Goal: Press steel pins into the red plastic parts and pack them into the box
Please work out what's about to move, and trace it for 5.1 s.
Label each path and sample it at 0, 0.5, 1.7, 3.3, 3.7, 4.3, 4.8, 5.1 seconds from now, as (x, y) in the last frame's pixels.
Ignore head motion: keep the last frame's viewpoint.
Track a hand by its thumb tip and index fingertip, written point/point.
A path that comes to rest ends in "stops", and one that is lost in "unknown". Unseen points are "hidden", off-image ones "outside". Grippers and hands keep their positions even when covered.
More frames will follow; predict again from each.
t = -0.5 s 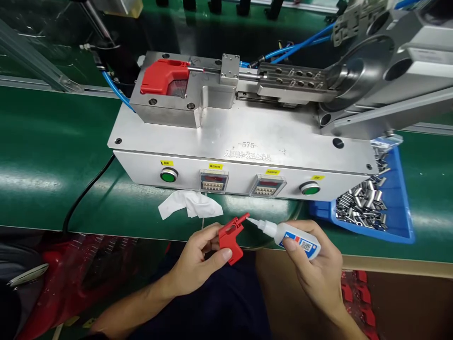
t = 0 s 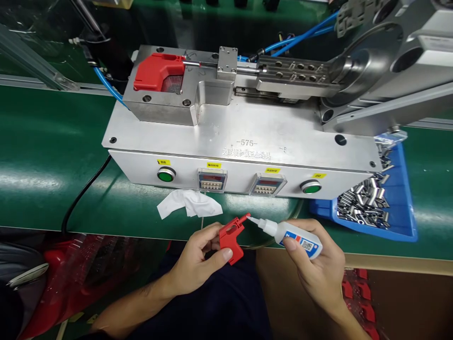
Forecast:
white glue bottle: (293, 238) (293, 239) (276, 220) stops
red plastic part: (231, 238) (231, 239) (192, 227) hidden (175, 218) (178, 210) (172, 214) (174, 214)
steel pin: hidden hidden hidden outside outside (206, 42) hidden hidden
left hand: (233, 248)/(236, 245) (232, 247)/(235, 245) (191, 228)/(199, 208) unknown
right hand: (283, 228)/(282, 231) (282, 229)/(282, 232) (273, 220)/(270, 216) outside outside (211, 39)/(200, 42) (202, 43)/(200, 52) (184, 42)/(178, 56)

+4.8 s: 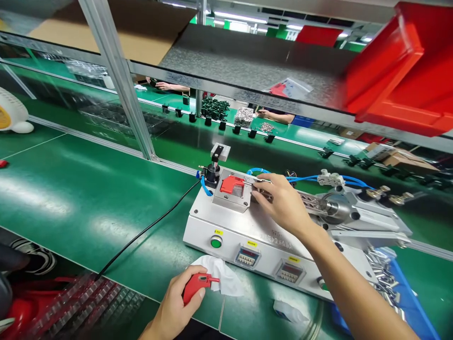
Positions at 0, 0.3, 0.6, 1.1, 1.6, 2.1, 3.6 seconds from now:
red plastic part: (231, 183) (231, 184) (230, 177) (268, 235) (267, 233) (267, 233) (271, 233)
red plastic part: (196, 285) (195, 286) (194, 289) (206, 256) (242, 185) (242, 185) (239, 196)
left hand: (200, 286)/(204, 273) (200, 287)/(204, 274) (199, 288)/(200, 277) (207, 257)/(211, 242) (236, 184)/(235, 186) (241, 194)/(239, 186) (268, 252)/(276, 244)
right hand: (256, 188)/(251, 186) (246, 183)/(240, 184) (243, 176)/(240, 179) (281, 235)/(272, 232) (335, 287)/(322, 275) (330, 289)/(327, 280) (328, 295)/(330, 284)

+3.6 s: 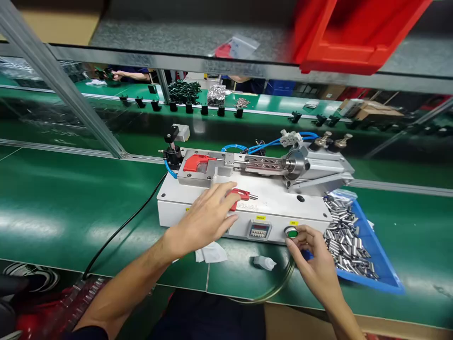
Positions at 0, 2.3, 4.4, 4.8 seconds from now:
red plastic part: hidden hidden (447, 337) (243, 287)
right hand: (289, 235)/(294, 227) (300, 249)/(300, 235) outside (284, 284)/(287, 269)

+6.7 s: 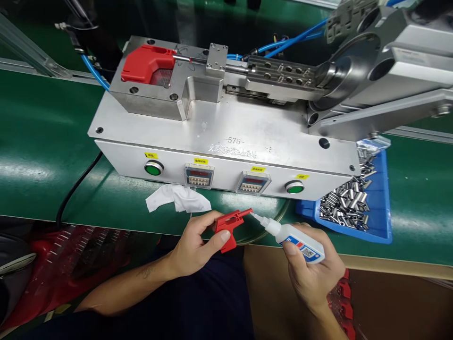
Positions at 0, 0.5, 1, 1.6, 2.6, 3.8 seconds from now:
white glue bottle: (297, 243) (294, 240) (272, 233) (267, 216) stops
red plastic part: (145, 62) (145, 62) (145, 62) (145, 62) (145, 62) outside
red plastic part: (227, 230) (227, 229) (213, 229) (203, 228) (214, 220) (221, 220)
left hand: (229, 228)/(231, 230) (229, 228)/(229, 230) (212, 225)/(214, 225) (202, 225)/(205, 218) (211, 225)/(213, 219) (215, 230)/(216, 221)
right hand: (284, 232)/(283, 229) (281, 231)/(281, 227) (270, 239)/(271, 229) (294, 236)/(291, 216) (318, 176)/(321, 173) outside

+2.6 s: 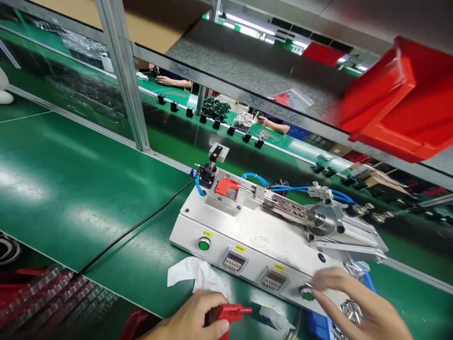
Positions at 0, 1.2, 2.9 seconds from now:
red plastic part: (226, 186) (232, 163) (257, 241)
red plastic part: (226, 316) (232, 318) (227, 196)
left hand: (225, 324)/(224, 316) (226, 332)/(225, 319) (214, 232)/(215, 228)
right hand: (320, 293)/(319, 291) (242, 171)/(241, 174) (316, 307)/(315, 292)

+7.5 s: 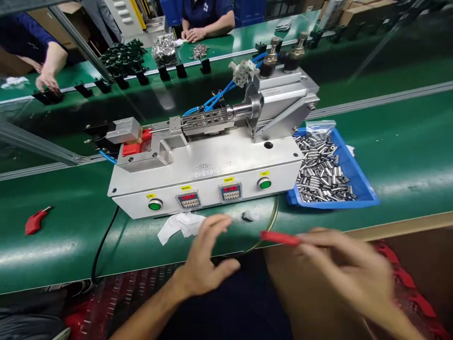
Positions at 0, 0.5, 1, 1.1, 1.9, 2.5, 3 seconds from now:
white glue bottle: (248, 216) (256, 213) (269, 226) (268, 229) (268, 233) (264, 227) (249, 226)
red plastic part: hidden (204, 230) (212, 235) (213, 236) (215, 236) (214, 236) (214, 241)
left hand: (229, 252)/(228, 226) (202, 227)/(211, 228) (211, 232)/(215, 240) (213, 233)/(215, 241) (215, 234)/(214, 244) (215, 233)/(216, 239) (213, 241)/(215, 237)

